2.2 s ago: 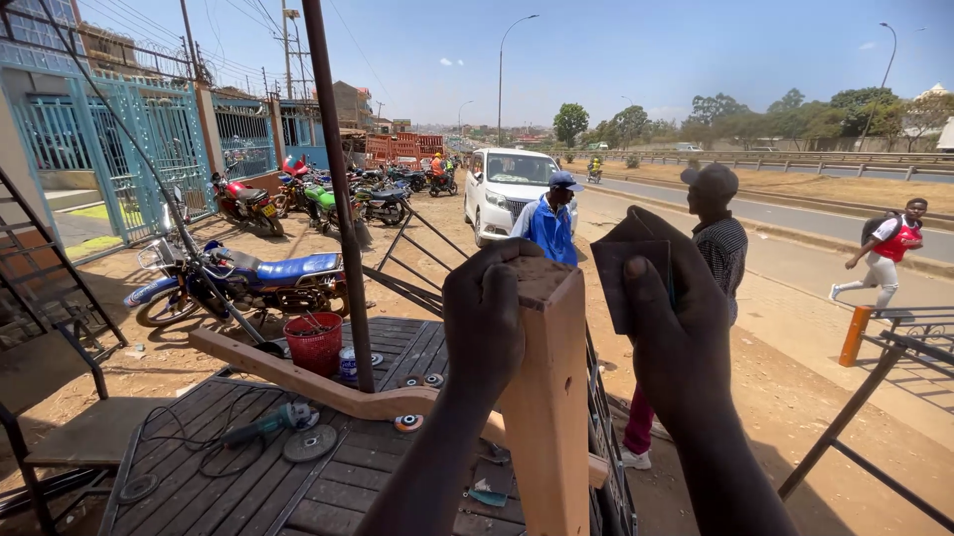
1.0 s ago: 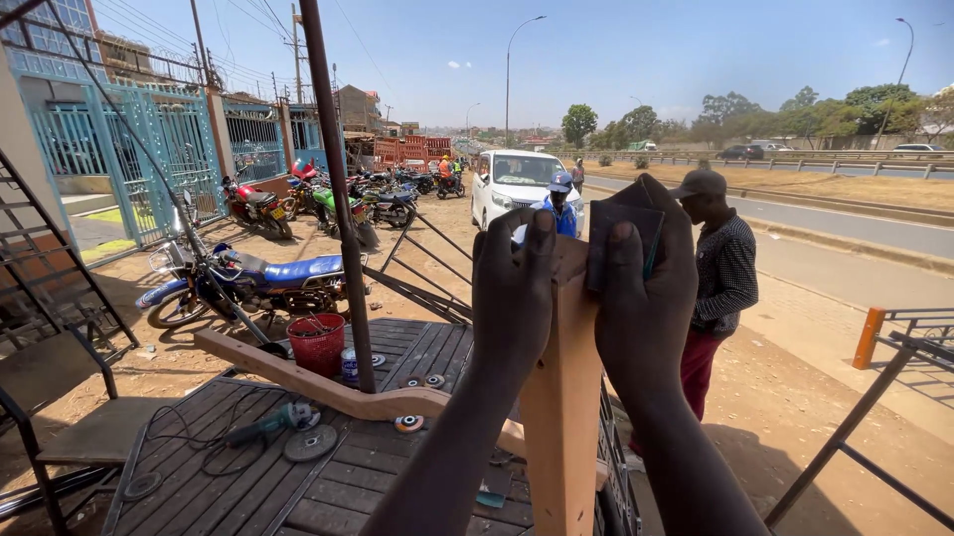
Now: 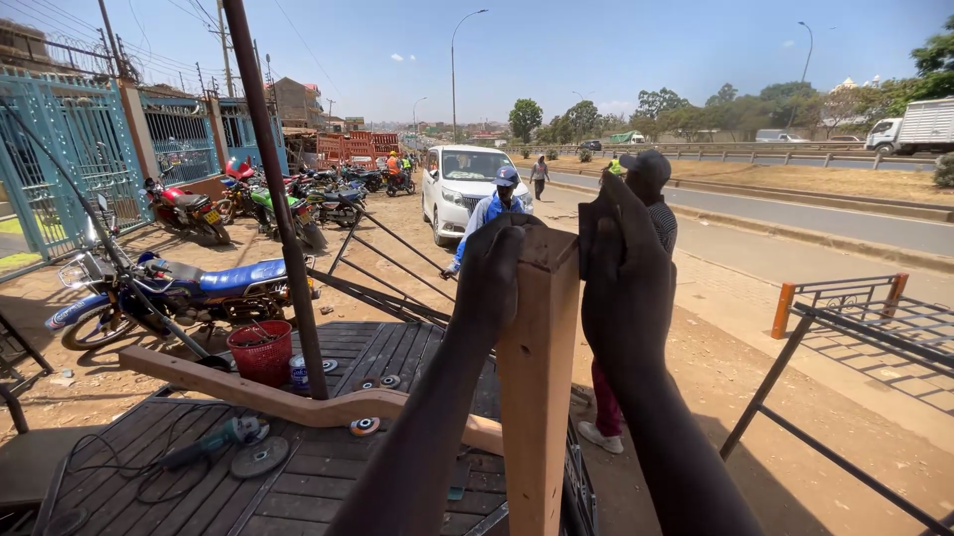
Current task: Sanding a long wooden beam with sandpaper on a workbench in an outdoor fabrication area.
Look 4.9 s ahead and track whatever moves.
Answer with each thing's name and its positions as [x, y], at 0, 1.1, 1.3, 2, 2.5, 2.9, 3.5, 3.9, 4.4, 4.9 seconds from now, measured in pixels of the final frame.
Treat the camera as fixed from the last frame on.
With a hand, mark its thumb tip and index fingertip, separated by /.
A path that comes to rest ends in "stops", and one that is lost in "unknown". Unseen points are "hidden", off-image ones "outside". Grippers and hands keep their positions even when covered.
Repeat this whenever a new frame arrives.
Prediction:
long wooden beam: [537, 387] [536, 407] [542, 409] [534, 395] [536, 394] [523, 385] [524, 378] [531, 376] stops
dark folded sandpaper: [595, 231] [594, 235] [587, 227] [567, 265] [588, 236] [550, 253] [584, 253] [577, 220] [574, 248] [576, 248]
left hand: [515, 230]/[537, 231] [522, 243]/[545, 248] [529, 246]/[542, 255] [512, 235]/[533, 245] [515, 237]/[537, 239] [504, 231]/[527, 239] [512, 238]/[520, 236] [508, 221]/[533, 226] [530, 216]/[538, 235] [520, 222]/[526, 241]
right hand: [603, 221]/[604, 175] [608, 225]/[609, 179] [595, 216]/[588, 173] [576, 261]/[569, 207] [596, 221]/[595, 179] [567, 233]/[561, 194] [591, 240]/[596, 203] [598, 207]/[598, 168] [594, 237]/[590, 198] [587, 232]/[588, 188]

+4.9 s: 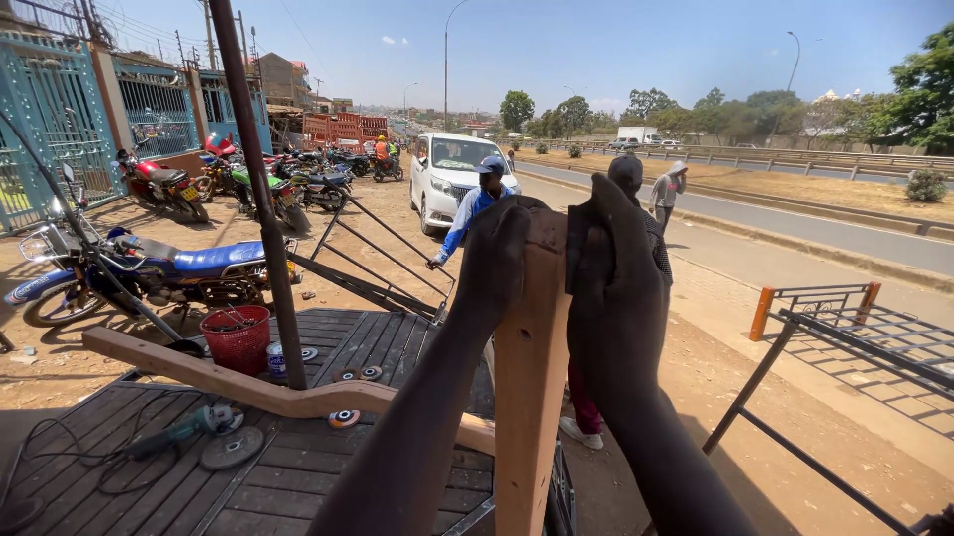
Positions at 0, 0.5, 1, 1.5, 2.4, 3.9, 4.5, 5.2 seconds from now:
long wooden beam: [529, 375] [533, 385] [521, 389] [512, 381] [525, 403] [508, 395] [519, 400] [502, 394]
dark folded sandpaper: [584, 246] [590, 214] [568, 199] [566, 201] [577, 252] [553, 252] [572, 221] [549, 246]
left hand: [520, 215]/[525, 235] [529, 209]/[545, 225] [504, 215]/[531, 217] [501, 227]/[527, 228] [525, 201]/[516, 230] [499, 227]/[496, 229] [517, 214]/[516, 243] [486, 216]/[493, 239]
right hand: [597, 228]/[600, 181] [605, 207]/[603, 159] [586, 181]/[583, 141] [578, 186]/[569, 166] [587, 245]/[596, 202] [559, 239]/[553, 195] [577, 206]/[578, 165] [560, 234]/[554, 180]

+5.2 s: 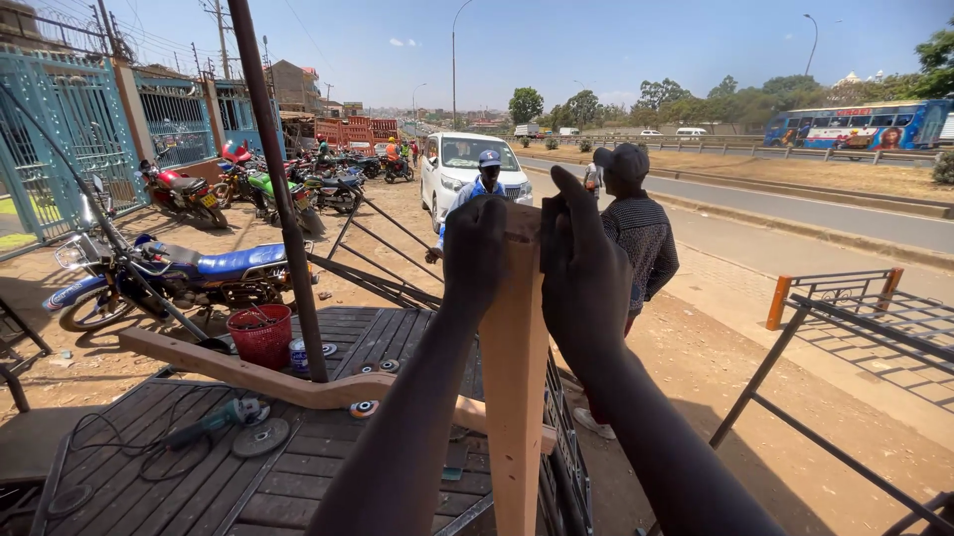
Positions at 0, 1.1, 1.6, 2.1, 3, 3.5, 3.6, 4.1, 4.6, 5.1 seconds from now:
long wooden beam: [513, 372] [525, 369] [531, 351] [538, 367] [534, 374] [536, 381] [536, 382] [540, 392] [543, 388] [575, 395]
dark folded sandpaper: [553, 231] [580, 224] [578, 232] [600, 201] [580, 240] [584, 247] [592, 223] [592, 245] [656, 233] [667, 249]
left hand: [494, 207]/[502, 228] [509, 212]/[525, 218] [518, 211]/[521, 233] [533, 205]/[552, 217] [520, 213]/[533, 227] [535, 219]/[530, 224] [529, 225]/[524, 229] [530, 220]/[541, 234] [528, 233]/[540, 234] [553, 241]/[545, 221]
right hand: [562, 219]/[556, 171] [584, 207]/[588, 172] [588, 229]/[581, 188] [612, 189]/[609, 146] [590, 233]/[582, 185] [596, 232]/[590, 180] [606, 213]/[605, 164] [605, 242]/[601, 192] [632, 209]/[652, 167] [689, 243]/[731, 207]

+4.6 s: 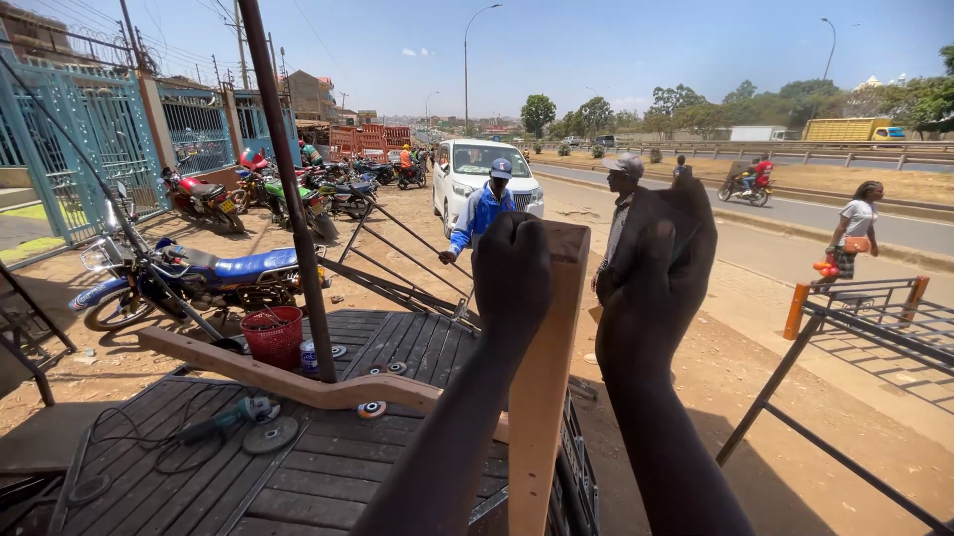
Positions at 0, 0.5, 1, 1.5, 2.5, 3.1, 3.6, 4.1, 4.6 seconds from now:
long wooden beam: [538, 380] [566, 385] [536, 364] [532, 352] [526, 362] [534, 365] [523, 365] [515, 364] [531, 356]
dark folded sandpaper: [644, 231] [654, 246] [623, 216] [597, 198] [584, 208] [595, 208] [577, 191] [565, 209] [575, 260]
left hand: [525, 230]/[538, 232] [549, 238]/[541, 219] [541, 222]/[545, 222] [532, 212]/[539, 233] [524, 218]/[532, 226] [535, 218]/[537, 230] [530, 217]/[532, 220] [515, 217]/[525, 227] [526, 226]/[531, 223]
right hand: [621, 208]/[641, 168] [674, 240]/[716, 206] [628, 204]/[646, 168] [604, 193]/[611, 152] [592, 195]/[588, 154] [601, 196]/[602, 156] [584, 186]/[586, 147] [577, 205]/[581, 166] [592, 250]/[588, 204]

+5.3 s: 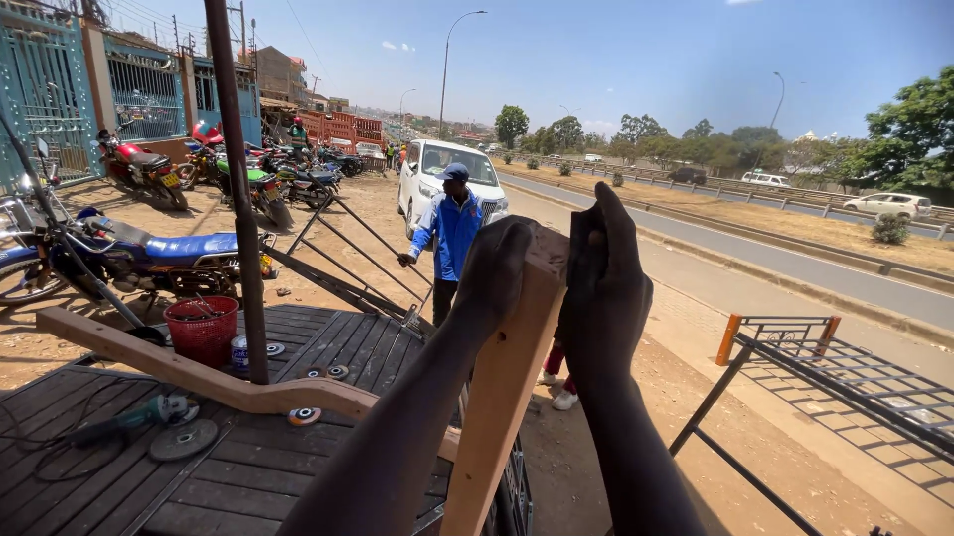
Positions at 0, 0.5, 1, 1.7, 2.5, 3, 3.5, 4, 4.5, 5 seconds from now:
long wooden beam: [499, 387] [493, 390] [483, 383] [487, 373] [488, 372] [489, 371] [488, 378] [481, 393] [467, 419] [401, 504]
dark folded sandpaper: [583, 243] [562, 250] [546, 280] [559, 242] [557, 271] [565, 236] [569, 225] [516, 298] [603, 380] [500, 440]
left hand: [530, 232]/[523, 253] [524, 226]/[520, 252] [509, 230]/[514, 239] [513, 233]/[528, 239] [511, 239]/[518, 230] [506, 232]/[514, 231] [513, 233]/[526, 252] [515, 232]/[521, 251] [506, 272]/[549, 272] [397, 372]/[434, 323]
right hand: [595, 238]/[600, 192] [573, 245]/[578, 199] [557, 268]/[565, 221] [573, 231]/[571, 200] [568, 269]/[577, 219] [578, 235]/[585, 189] [579, 226]/[585, 184] [529, 285]/[534, 233] [607, 372]/[653, 324] [490, 437]/[562, 375]

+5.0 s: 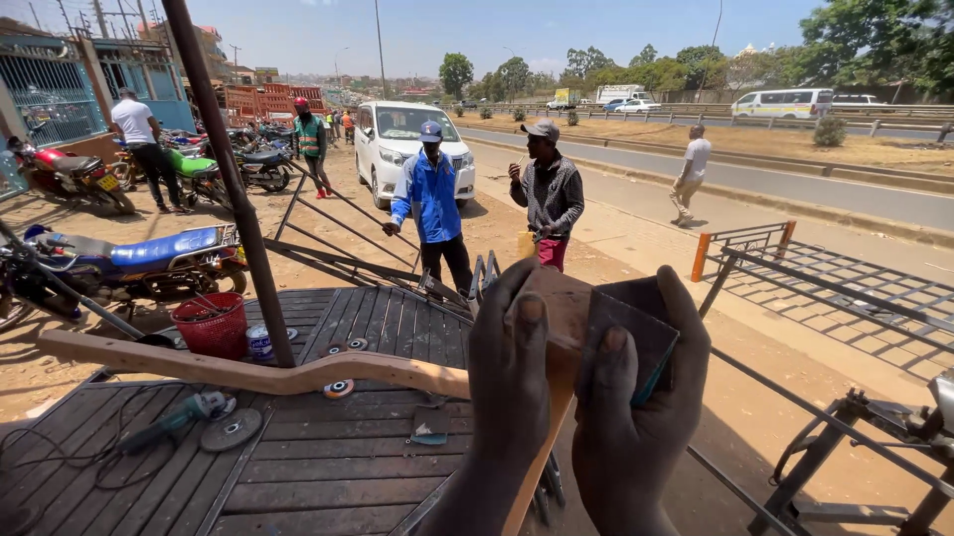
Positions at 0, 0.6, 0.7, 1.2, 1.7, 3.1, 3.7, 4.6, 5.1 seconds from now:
long wooden beam: [553, 402] [662, 529] outside outside outside [801, 521] [861, 505] outside outside
dark folded sandpaper: [629, 338] [812, 507] [888, 513] outside outside outside outside [920, 505] outside
left hand: [535, 302]/[535, 262] [639, 370]/[697, 389] [665, 377]/[730, 396] [813, 440]/[838, 429] [851, 456]/[833, 477] [806, 390]/[798, 421] [841, 387]/[886, 416] [671, 414]/[704, 417] [675, 394]/[715, 404]
right hand: [625, 336]/[667, 281] [820, 510]/[772, 411] [892, 512]/[838, 419] outside/[952, 466] outside/[933, 416] outside/[943, 434] outside [933, 513]/[861, 403] outside

